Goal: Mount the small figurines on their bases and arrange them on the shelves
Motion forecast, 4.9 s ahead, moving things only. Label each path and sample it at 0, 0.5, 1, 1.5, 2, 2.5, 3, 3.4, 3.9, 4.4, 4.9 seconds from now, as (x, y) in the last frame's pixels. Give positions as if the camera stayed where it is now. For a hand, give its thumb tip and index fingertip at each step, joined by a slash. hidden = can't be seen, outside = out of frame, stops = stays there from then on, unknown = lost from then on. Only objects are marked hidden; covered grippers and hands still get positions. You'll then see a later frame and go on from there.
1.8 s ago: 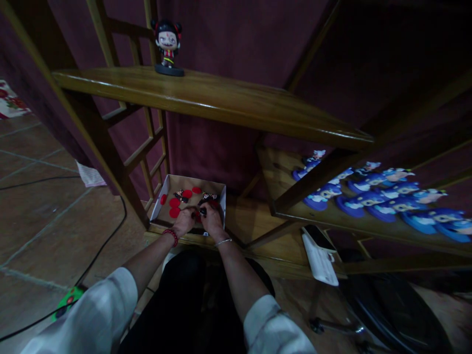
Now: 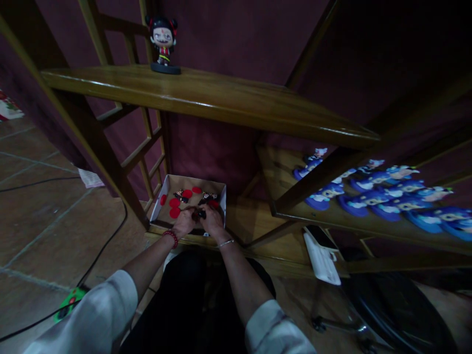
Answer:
black-haired figurine with red base: (200, 213) (200, 216) (200, 217) (200, 218) (202, 212) (208, 211) (206, 213) (204, 217) (202, 233) (192, 251) hidden
left hand: (195, 218)/(199, 213) (195, 218)/(198, 215) (194, 219)/(199, 214) (195, 221)/(201, 215) (198, 220)/(203, 211) (205, 222)/(207, 217) (209, 228)/(205, 220) (203, 236)/(199, 223) (196, 257)/(199, 222) (183, 297)/(189, 242) unknown
right hand: (203, 219)/(198, 209) (203, 220)/(198, 211) (205, 221)/(202, 210) (205, 223)/(201, 215) (204, 221)/(201, 211) (204, 223)/(204, 212) (203, 230)/(204, 216) (201, 247)/(203, 219) (191, 284)/(204, 228) (173, 324)/(190, 245) unknown

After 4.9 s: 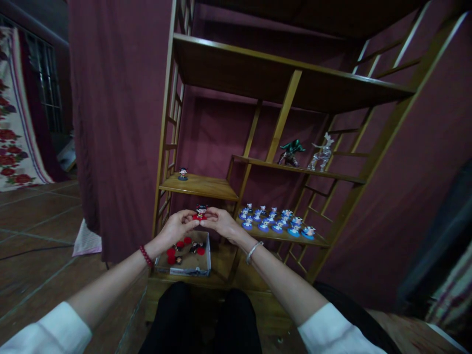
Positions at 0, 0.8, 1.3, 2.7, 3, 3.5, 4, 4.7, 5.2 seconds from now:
black-haired figurine with red base: (201, 212) (208, 194) (207, 183) (196, 176) (199, 175) stops
left hand: (200, 222)/(198, 217) (204, 202)/(202, 199) (201, 190)/(201, 188) (188, 182)/(191, 180) (191, 181)/(196, 180) (198, 184)/(201, 180) stops
right hand: (199, 224)/(199, 214) (206, 205)/(206, 195) (205, 192)/(206, 185) (195, 184)/(196, 174) (197, 182)/(199, 174) (199, 181)/(201, 172) stops

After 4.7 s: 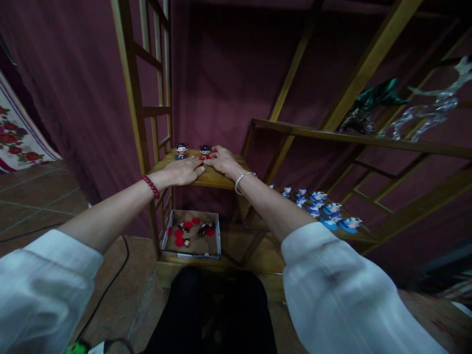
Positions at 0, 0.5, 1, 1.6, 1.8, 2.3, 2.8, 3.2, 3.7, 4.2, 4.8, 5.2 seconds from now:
left hand: (205, 169)/(205, 160) (205, 169)/(205, 161) (205, 168)/(205, 163) (189, 168)/(189, 166) (186, 168)/(186, 166) (191, 164)/(187, 162) stops

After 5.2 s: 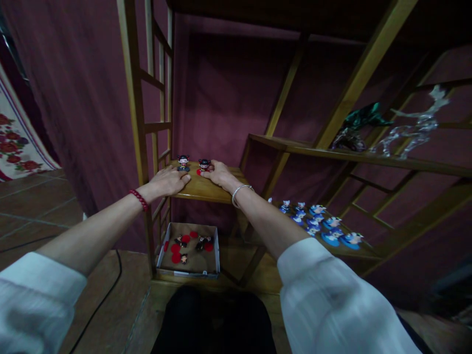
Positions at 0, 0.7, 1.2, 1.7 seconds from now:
left hand: (190, 176)/(187, 174) (183, 175)/(183, 176) (183, 182)/(187, 182) (178, 181)/(180, 182)

